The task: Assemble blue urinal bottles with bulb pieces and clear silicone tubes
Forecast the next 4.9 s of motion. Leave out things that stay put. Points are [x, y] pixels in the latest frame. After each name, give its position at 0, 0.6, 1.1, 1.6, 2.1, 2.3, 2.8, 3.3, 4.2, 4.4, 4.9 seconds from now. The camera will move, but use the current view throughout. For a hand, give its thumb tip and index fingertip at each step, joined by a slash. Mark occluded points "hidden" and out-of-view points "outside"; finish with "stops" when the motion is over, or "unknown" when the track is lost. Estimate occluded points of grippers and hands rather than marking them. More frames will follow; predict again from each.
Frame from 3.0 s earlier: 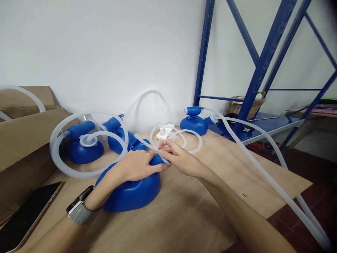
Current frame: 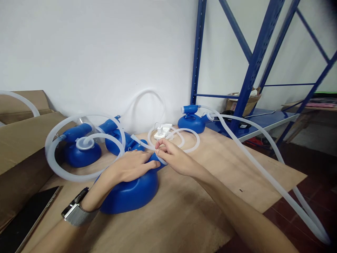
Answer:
blue urinal bottle: [130, 190] [129, 190] [129, 190] [129, 190] [129, 191] [127, 195] [118, 204] [161, 164] [171, 156] [170, 156] [175, 152]
white plastic ring: [162, 159] [162, 159] [161, 159] [161, 158] [161, 157] [157, 157] [150, 153] [148, 132] [141, 157] [141, 157] [139, 154]
left hand: [160, 160]/[154, 165] [162, 162]/[153, 165] [161, 160]/[154, 165] [161, 159]/[155, 167] [163, 164]/[156, 159] [160, 164]/[154, 153] [149, 163]/[141, 159] [145, 149]/[147, 140] [138, 167]/[134, 171] [138, 166]/[132, 170] [140, 164]/[137, 165]
right hand: [157, 152]/[157, 151] [157, 153]/[157, 151] [158, 153]/[157, 151] [157, 152]/[157, 151] [158, 147]/[159, 150] [156, 155]/[151, 149] [145, 167]/[140, 153] [149, 152]/[147, 128] [140, 167]/[138, 153] [139, 165]/[140, 153] [142, 164]/[142, 147]

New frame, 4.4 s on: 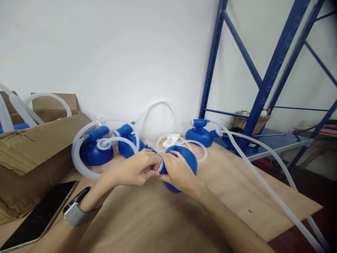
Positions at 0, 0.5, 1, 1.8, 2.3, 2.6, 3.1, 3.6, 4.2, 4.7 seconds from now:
blue urinal bottle: [181, 166] [185, 163] [186, 178] [188, 174] [190, 170] [189, 171] [189, 171] [189, 171] [187, 172] [186, 172]
white plastic ring: [160, 164] [156, 160] [154, 162] [136, 163] [135, 177] [135, 183] [129, 187] [129, 185] [150, 190] [150, 190]
white plastic ring: hidden hidden hidden [136, 169] [136, 169] [136, 169] [138, 172] [140, 178] [152, 158] [159, 156]
left hand: [156, 171]/[152, 174] [157, 169]/[154, 170] [163, 159]/[151, 166] [143, 158]/[132, 167] unknown
right hand: [154, 171]/[155, 159] [156, 170]/[157, 154] [151, 171]/[155, 158] [157, 167]/[161, 151] [162, 164]/[160, 151] [145, 181]/[142, 180] [143, 176]/[138, 175] [143, 182]/[139, 180] [185, 152]/[183, 148] [183, 155]/[184, 153]

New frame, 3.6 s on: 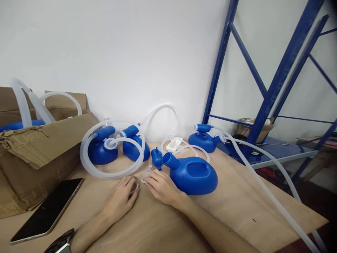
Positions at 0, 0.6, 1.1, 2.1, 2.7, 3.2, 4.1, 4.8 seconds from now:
blue urinal bottle: [194, 176] [191, 176] [190, 176] [186, 181] [194, 176] [205, 174] stops
white plastic ring: [134, 186] [155, 192] [155, 192] [155, 192] [155, 192] [155, 192] [157, 182] [169, 172]
white plastic ring: [145, 179] [158, 160] [165, 159] hidden [170, 161] [180, 156] stops
blue bulb piece with hook handle: [157, 157] [157, 157] [157, 157] [157, 157] [158, 161] [153, 155] [158, 156] [153, 177]
left hand: [137, 187]/[138, 189] [163, 159]/[163, 150] [174, 160]/[173, 155] [179, 178]/[181, 155] [157, 146]/[162, 144] [155, 169]/[155, 160] [153, 157]/[154, 155] [140, 168]/[143, 171]
right hand: [148, 184]/[144, 182] [190, 156]/[188, 152] [188, 159]/[189, 157] [180, 170]/[183, 160] [188, 163]/[189, 157] [189, 157]/[186, 151] [154, 188]/[153, 167] [170, 164]/[160, 162]

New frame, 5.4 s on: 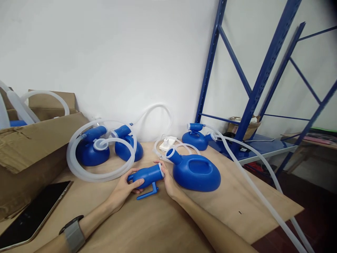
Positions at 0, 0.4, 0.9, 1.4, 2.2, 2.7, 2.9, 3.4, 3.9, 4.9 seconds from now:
white plastic ring: [161, 170] [162, 171] [161, 171] [164, 177] [162, 186] [157, 169] [140, 162] [142, 168] [146, 177] [150, 181]
blue bulb piece with hook handle: [146, 176] [147, 177] [146, 177] [148, 183] [146, 194] [143, 180] [128, 179] [129, 182] [131, 189] [135, 195]
translucent cap with tether loop: [134, 178] [134, 178] [134, 178] [134, 178] [134, 178] [142, 175] [145, 174] [151, 172] [148, 175] [151, 179]
left hand: [145, 177]/[140, 170] [144, 177]/[140, 170] [145, 180]/[140, 170] [144, 188]/[138, 179] [147, 208]/[147, 184] [144, 186]/[140, 174] [129, 176]/[127, 173] [126, 178]/[125, 177] [130, 187]/[130, 180] [136, 205]/[133, 184]
right hand: [161, 164]/[154, 163] [162, 165]/[153, 162] [163, 161]/[152, 162] [163, 156]/[151, 170] [153, 168]/[142, 174] [161, 159]/[149, 161] [144, 188]/[137, 178] [148, 184]/[145, 185] [149, 178]/[146, 164] [153, 171]/[141, 161]

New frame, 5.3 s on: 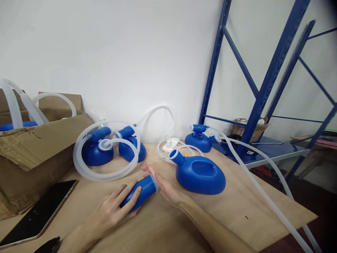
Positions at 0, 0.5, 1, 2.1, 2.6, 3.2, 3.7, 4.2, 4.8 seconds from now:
white plastic ring: [154, 183] [147, 175] [150, 181] [136, 165] [138, 167] [137, 167] [135, 168] [134, 163] [127, 161]
blue bulb piece with hook handle: [139, 193] [132, 189] [135, 195] [126, 181] [127, 184] [126, 184] [124, 185] [124, 180] [121, 177]
translucent cap with tether loop: [156, 182] [149, 175] [153, 180] [138, 164] [140, 165] [139, 166] [137, 166] [136, 162] [128, 159]
left hand: [134, 202]/[142, 190] [132, 194]/[132, 178] [133, 205]/[135, 184] [128, 185]/[124, 173] [128, 185]/[126, 174] [128, 185]/[124, 174] [125, 188]/[123, 175] [127, 182]/[122, 170] [126, 178]/[117, 167]
right hand: [154, 169]/[144, 163] [149, 181]/[144, 165] [151, 183]/[145, 171] [147, 184]/[147, 169] [148, 178]/[147, 180] [144, 184]/[141, 181] [144, 185]/[140, 183] [145, 177]/[143, 175] [151, 174]/[153, 172]

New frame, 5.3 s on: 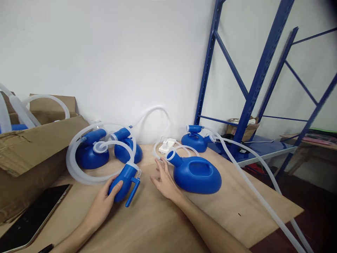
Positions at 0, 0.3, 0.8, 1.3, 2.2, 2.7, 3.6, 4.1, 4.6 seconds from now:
white plastic ring: [132, 166] [129, 164] [122, 164] [123, 165] [106, 185] [103, 187] [109, 199] stops
blue bulb piece with hook handle: [123, 183] [120, 181] [118, 181] [118, 184] [123, 185] [121, 183] [127, 186] [127, 188] [128, 188]
translucent cap with tether loop: [133, 164] [130, 162] [123, 162] [124, 163] [103, 184] [101, 186] [107, 199] [107, 201] [107, 202]
left hand: [122, 179]/[123, 175] [120, 178]/[119, 173] [122, 181]/[109, 165] [120, 182]/[116, 173] [122, 182]/[101, 187] [118, 177]/[111, 173] [124, 190]/[113, 183] [124, 194]/[116, 181] [126, 196]/[117, 185]
right hand: [152, 177]/[154, 159] [153, 168]/[158, 165] [155, 169]/[163, 167] [155, 171]/[157, 165] [160, 164]/[165, 162] [162, 160]/[161, 158] [153, 165]/[157, 169] stops

